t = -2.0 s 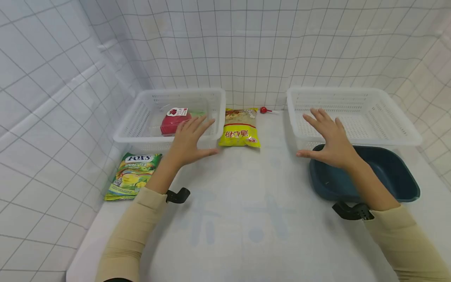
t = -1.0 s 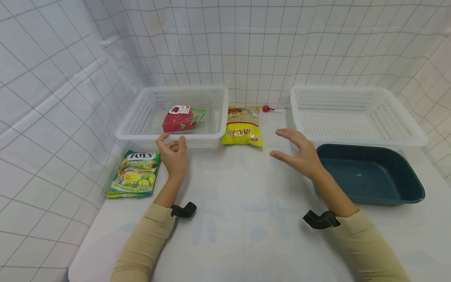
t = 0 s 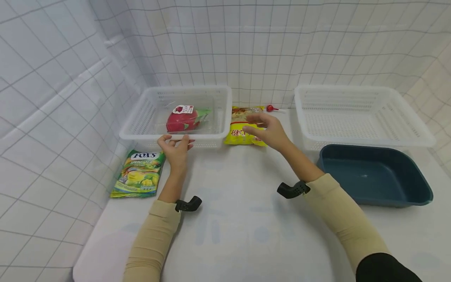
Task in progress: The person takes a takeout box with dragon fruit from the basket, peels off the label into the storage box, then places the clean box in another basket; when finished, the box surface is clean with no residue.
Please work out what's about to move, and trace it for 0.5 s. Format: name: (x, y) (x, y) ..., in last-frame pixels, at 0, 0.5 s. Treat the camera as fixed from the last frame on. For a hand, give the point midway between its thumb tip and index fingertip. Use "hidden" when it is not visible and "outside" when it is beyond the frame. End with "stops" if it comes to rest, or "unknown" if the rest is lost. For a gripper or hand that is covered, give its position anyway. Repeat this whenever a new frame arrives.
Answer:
right hand: (238, 124) (220, 110)

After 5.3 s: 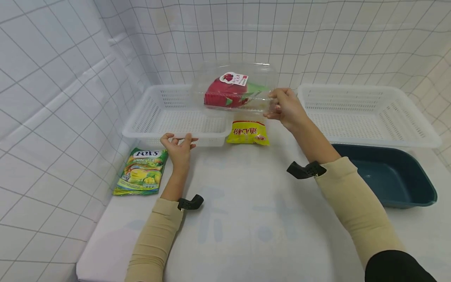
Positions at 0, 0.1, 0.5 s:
clear plastic box with dragon fruit: (235, 89) (239, 89) (251, 95)
white dragon fruit label sticker: (234, 79) (239, 79) (251, 85)
right hand: (265, 94) (270, 95) (282, 103)

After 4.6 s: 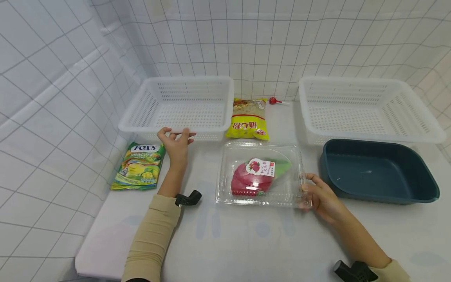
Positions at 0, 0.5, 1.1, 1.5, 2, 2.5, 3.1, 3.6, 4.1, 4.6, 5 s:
left hand: (172, 128) (172, 127) (194, 138) (211, 155) (216, 167) stops
right hand: (293, 182) (294, 179) (296, 170) (291, 160) (272, 162) (267, 164) (265, 166) (263, 160) (262, 159) (262, 158) (267, 153)

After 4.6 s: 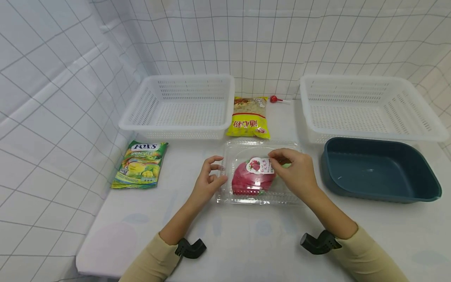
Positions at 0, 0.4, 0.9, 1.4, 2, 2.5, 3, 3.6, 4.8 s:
white dragon fruit label sticker: (261, 165) (262, 160) (272, 154) (291, 153) (317, 155) (335, 156) (349, 164) (344, 175) (344, 179)
right hand: (263, 157) (268, 152) (279, 145) (299, 144) (325, 146) (346, 147) (357, 153) (344, 166) (361, 157)

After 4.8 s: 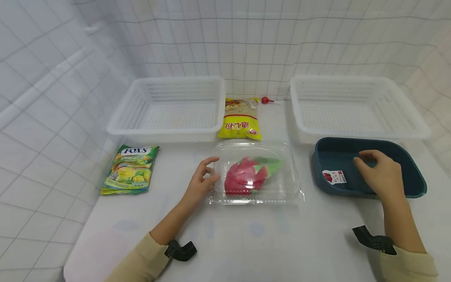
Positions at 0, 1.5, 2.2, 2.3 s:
clear plastic box with dragon fruit: (256, 172) (271, 147) (299, 117) (303, 115)
left hand: (212, 166) (223, 137) (246, 106) (249, 103)
right hand: (351, 155) (377, 134) stops

